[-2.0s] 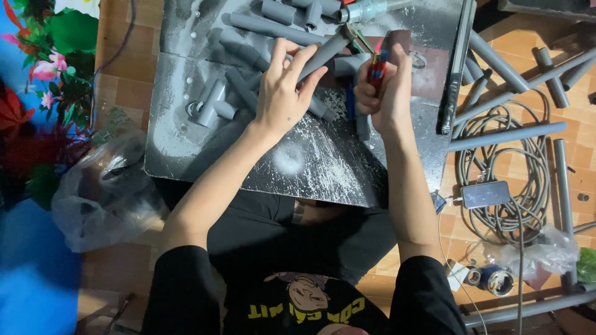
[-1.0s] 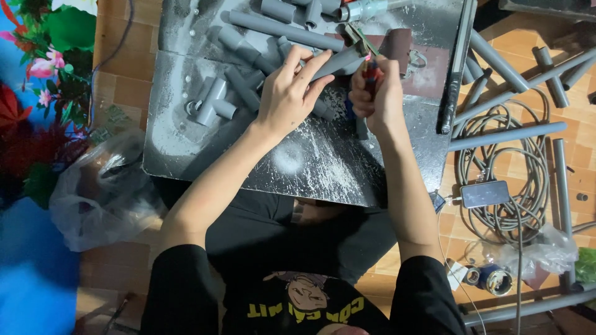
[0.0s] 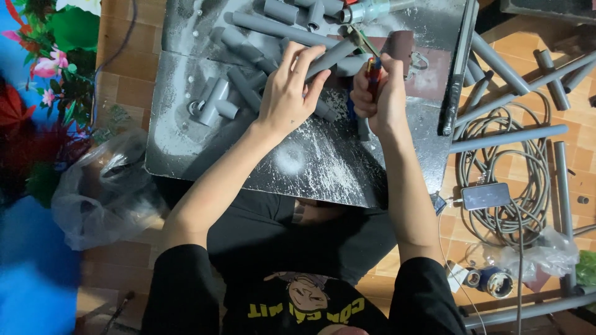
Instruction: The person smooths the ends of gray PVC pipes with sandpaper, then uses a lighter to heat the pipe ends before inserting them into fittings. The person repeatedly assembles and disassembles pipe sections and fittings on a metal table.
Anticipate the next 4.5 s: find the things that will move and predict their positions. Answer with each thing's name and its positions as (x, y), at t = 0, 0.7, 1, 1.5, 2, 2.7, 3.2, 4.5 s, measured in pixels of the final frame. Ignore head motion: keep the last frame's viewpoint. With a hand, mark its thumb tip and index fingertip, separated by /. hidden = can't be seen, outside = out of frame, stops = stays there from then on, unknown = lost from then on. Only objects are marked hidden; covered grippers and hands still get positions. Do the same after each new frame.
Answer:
red lighter: (374, 75) (370, 75) (366, 80) (367, 80) (364, 80) (405, 76) (434, 74) (434, 74)
gray PVC pipe with scorched end: (317, 66) (323, 69) (321, 70) (323, 70) (319, 69) (275, 18) (263, 15) (296, 71)
gray PVC elbow with short stub: hidden hidden hidden hidden hidden (297, 59) (289, 45) (364, 77)
left hand: (326, 70)/(323, 49) (326, 73)/(328, 57) (329, 74)/(328, 58) (328, 75)/(329, 57) (324, 72)/(324, 54) (279, 25)/(271, 7) (270, 18)/(258, 0) (308, 68)/(303, 59)
right hand: (386, 55)/(370, 85) (380, 56)/(368, 84) (374, 60)/(363, 87) (378, 59)/(362, 86) (374, 58)/(359, 88) (383, 51)/(375, 48) (315, 68)/(288, 53) (354, 85)/(360, 66)

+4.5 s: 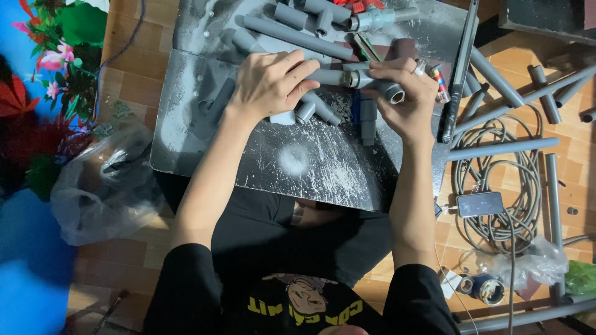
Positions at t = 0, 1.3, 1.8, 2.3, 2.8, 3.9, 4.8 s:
gray PVC pipe with scorched end: (307, 75) (312, 75) (309, 77) (309, 76) (312, 75) (318, 88) (306, 79)
gray PVC elbow with short stub: (374, 84) (383, 86) (375, 87) (373, 91) (382, 90) (391, 98) (369, 93)
left hand: (319, 73)/(315, 64) (325, 74)/(320, 60) (323, 77)/(317, 67) (320, 77)/(316, 75) (330, 75)/(321, 67) (333, 85)/(334, 79) (321, 76)/(317, 68)
right hand: (362, 91)/(370, 74) (363, 96)/(373, 79) (363, 99)/(368, 78) (362, 90)/(362, 81) (367, 98)/(372, 79) (372, 113)/(376, 94) (354, 99)/(362, 85)

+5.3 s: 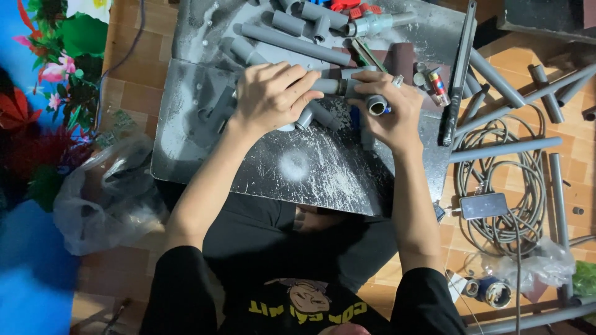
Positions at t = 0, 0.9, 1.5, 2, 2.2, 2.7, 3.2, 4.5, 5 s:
red lighter: (438, 87) (438, 87) (438, 87) (438, 87) (438, 87) (438, 87) (438, 87) (438, 87) (434, 74)
gray PVC pipe with scorched end: (303, 85) (303, 86) (313, 98) (313, 98) (312, 98) (314, 95) (371, 37) (322, 75) (309, 43)
gray PVC elbow with short stub: (365, 94) (361, 89) (364, 109) (364, 109) (364, 109) (361, 107) (400, 84) (389, 80) (370, 13)
left hand: (322, 83)/(316, 73) (318, 87)/(315, 74) (336, 102)/(316, 92) (334, 100)/(314, 93) (334, 102)/(317, 94) (337, 101)/(332, 79) (319, 63)/(331, 59) (331, 73)/(333, 62) (305, 55)/(304, 31)
right hand: (350, 105)/(357, 90) (349, 103)/(367, 51) (358, 106)/(363, 101) (356, 110)/(363, 100) (357, 110)/(364, 100) (358, 105)/(363, 97) (385, 75)/(396, 80) (394, 79)/(394, 70) (418, 54)/(432, 39)

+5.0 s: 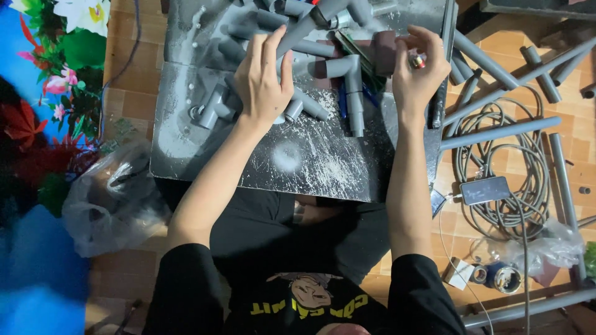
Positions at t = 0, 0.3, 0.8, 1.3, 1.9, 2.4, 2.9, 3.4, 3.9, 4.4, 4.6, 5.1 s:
red lighter: (417, 61) hidden hidden hidden hidden (424, 75) stops
gray PVC pipe with scorched end: (291, 39) (298, 51) (293, 43) outside (305, 25) (285, 61) (281, 72) (282, 73) (289, 80) (294, 93) (293, 71) (284, 75)
gray PVC elbow with short stub: (346, 6) (359, 35) (372, 55) (396, 37) (384, 39) (356, 57) (351, 68) (353, 67) (362, 70) (366, 76) (365, 63) (350, 71)
left hand: (288, 51)/(284, 27) (291, 52)/(296, 37) (296, 48)/(253, 19) (294, 60)/(265, 17) (295, 57)/(282, 63) (277, 56)/(272, 53) (266, 61)/(269, 66) (271, 66)/(272, 75) (282, 80)/(282, 80) (292, 99)/(285, 108) (295, 65)/(289, 66) (290, 74)/(280, 69)
right hand: (399, 42)/(410, 27) (367, 47)/(403, 12) (371, 57)/(377, 39) (382, 52)/(393, 36) (372, 54)/(395, 23) (348, 72)/(358, 46) (347, 76)/(355, 57) (358, 67)/(361, 49) (374, 59)/(368, 63) (374, 66)/(374, 67) (367, 62)/(375, 43) (353, 76)/(352, 56)

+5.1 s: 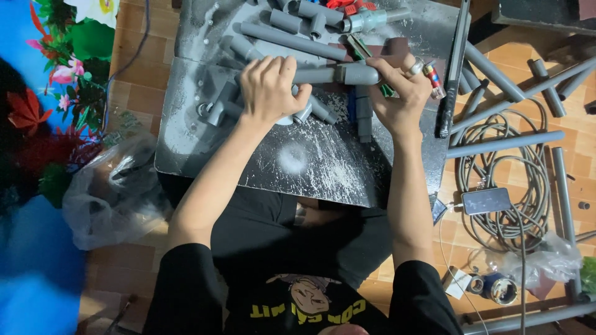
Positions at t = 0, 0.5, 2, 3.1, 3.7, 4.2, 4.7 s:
gray PVC pipe with scorched end: (296, 75) (303, 62) (507, 196) hidden hidden hidden hidden
gray PVC elbow with short stub: (364, 74) (368, 63) (349, 125) (354, 130) (354, 134) (361, 127) (355, 89)
left hand: (302, 74)/(292, 69) (295, 69)/(296, 52) (352, 118)/(361, 108) (352, 123)/(362, 115) (354, 124)/(364, 115) (351, 123)/(365, 111) (347, 95)/(345, 78)
right hand: (367, 80)/(368, 60) (369, 75)/(384, 52) (470, 196)/(475, 195) outside (526, 98)/(574, 80) (395, 71)/(413, 41) (346, 117)/(365, 74)

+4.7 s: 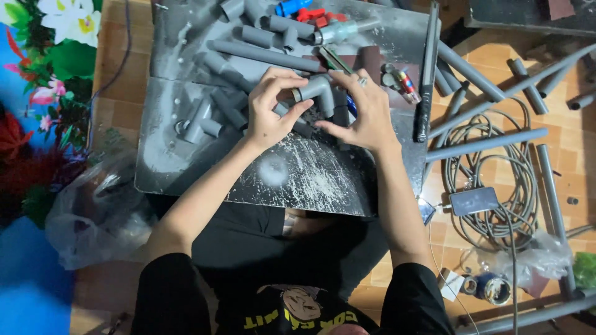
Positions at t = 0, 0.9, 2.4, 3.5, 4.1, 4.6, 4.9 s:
gray PVC elbow with short stub: (319, 90) (310, 95) (294, 101) (278, 101) (291, 110) (294, 99) hidden
gray PVC elbow with long stepped pipe: (341, 110) (341, 110) (341, 110) (325, 87) (336, 100) (339, 91) (312, 111)
left hand: (312, 97)/(308, 80) (313, 95)/(305, 74) (301, 95)/(303, 88) (302, 102)/(298, 80) (315, 117)/(319, 84) (311, 107)/(313, 69) (318, 114)/(303, 103)
right hand: (314, 118)/(328, 75) (346, 102)/(348, 91) (409, 71)/(407, 47) (324, 94)/(332, 69) (332, 103)/(335, 97) (341, 87)/(345, 84) (314, 105)/(330, 107)

